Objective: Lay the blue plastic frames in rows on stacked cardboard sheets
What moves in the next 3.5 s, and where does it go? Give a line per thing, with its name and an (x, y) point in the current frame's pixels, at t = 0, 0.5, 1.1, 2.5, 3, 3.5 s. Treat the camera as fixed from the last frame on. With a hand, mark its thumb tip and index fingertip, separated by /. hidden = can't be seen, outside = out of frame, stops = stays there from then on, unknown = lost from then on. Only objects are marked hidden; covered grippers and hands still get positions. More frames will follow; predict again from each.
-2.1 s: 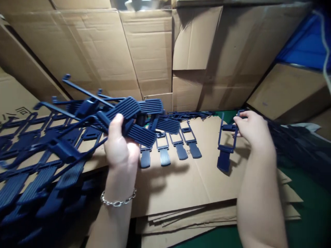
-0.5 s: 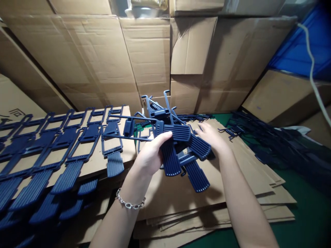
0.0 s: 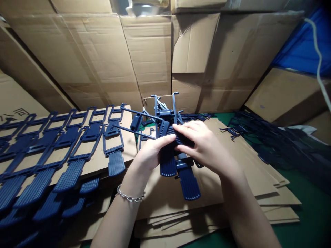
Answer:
bunch of blue plastic frames: (171, 143) (174, 144) (163, 138) (142, 139) (141, 140) (145, 140)
blue plastic frame with ribbed tab: (157, 128) (167, 103) (222, 129) (225, 126) (228, 127) (234, 128)
left hand: (175, 136)/(177, 132) (180, 135)/(179, 126) (165, 124)/(158, 131) (144, 119)/(143, 128) (144, 120)/(144, 129) (147, 120)/(145, 128)
right hand: (177, 145)/(170, 127) (190, 122)/(187, 106) (229, 132)/(224, 134) (239, 131)/(234, 130) (238, 128)/(229, 124) (243, 131)/(237, 129)

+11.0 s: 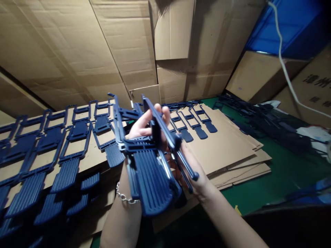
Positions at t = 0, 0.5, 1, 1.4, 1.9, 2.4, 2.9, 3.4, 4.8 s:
bunch of blue plastic frames: hidden (163, 143) (120, 131) (120, 131) (122, 132) (132, 135) (150, 141) (137, 133) (138, 134)
blue plastic frame with ribbed tab: (172, 141) (213, 148) (260, 161) (210, 188) (193, 166) (191, 168) stops
blue plastic frame with ribbed tab: hidden hidden hidden hidden hidden (137, 110) (171, 126) (232, 174) (208, 165)
right hand: (179, 142)/(164, 152) (223, 134)/(217, 139) (235, 150)/(234, 149) (210, 172)/(199, 164) (193, 155)/(180, 149) (191, 147)/(180, 144) (181, 128)/(173, 130) (228, 156)/(222, 156) (201, 149)/(194, 144)

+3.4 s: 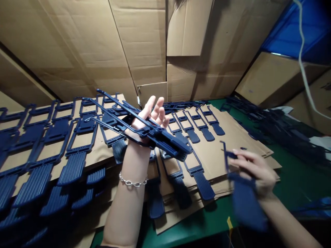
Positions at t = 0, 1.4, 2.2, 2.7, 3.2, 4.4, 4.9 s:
bunch of blue plastic frames: (145, 130) (145, 131) (131, 127) (154, 132) (153, 133) (171, 136) (178, 143)
blue plastic frame with ribbed tab: (241, 179) (214, 168) (212, 166) stops
blue plastic frame with ribbed tab: hidden hidden hidden (180, 143) hidden (226, 157) (226, 157)
blue plastic frame with ribbed tab: hidden hidden hidden hidden (160, 141) (180, 148) (186, 141)
left hand: (148, 106)/(154, 94) (149, 106)/(154, 97) (132, 108)/(132, 102) (177, 106)/(199, 109) (173, 106)/(197, 112) (189, 111)/(214, 119) (209, 124)/(220, 129)
right hand: (238, 161)/(232, 160) (207, 151)/(200, 145) (203, 151)/(196, 145) (192, 163)/(188, 141) unknown

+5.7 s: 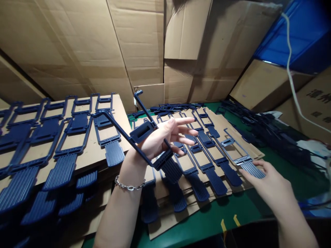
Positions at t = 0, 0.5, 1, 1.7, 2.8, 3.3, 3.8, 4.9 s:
bunch of blue plastic frames: (150, 141) (150, 141) (155, 145) (247, 132) hidden hidden hidden hidden
blue plastic frame with ribbed tab: (241, 158) (234, 155) (231, 153) (228, 152) stops
flat cardboard sheet: (195, 153) (195, 153) (195, 153) (195, 153) (199, 153) (200, 153) (201, 156) (216, 160)
left hand: (176, 115)/(195, 121) (176, 115)/(193, 122) (179, 115)/(200, 125) (217, 176)/(210, 138) (156, 151)/(146, 142) (158, 151)/(147, 143) (156, 153)/(145, 143) (150, 148)/(149, 144)
right hand: (245, 163)/(252, 166) (235, 161)/(243, 161) (234, 154)/(242, 154) (251, 146)/(259, 136) (224, 132)/(226, 132) (221, 133)/(225, 133) (227, 139)/(233, 138) (250, 145)/(254, 150)

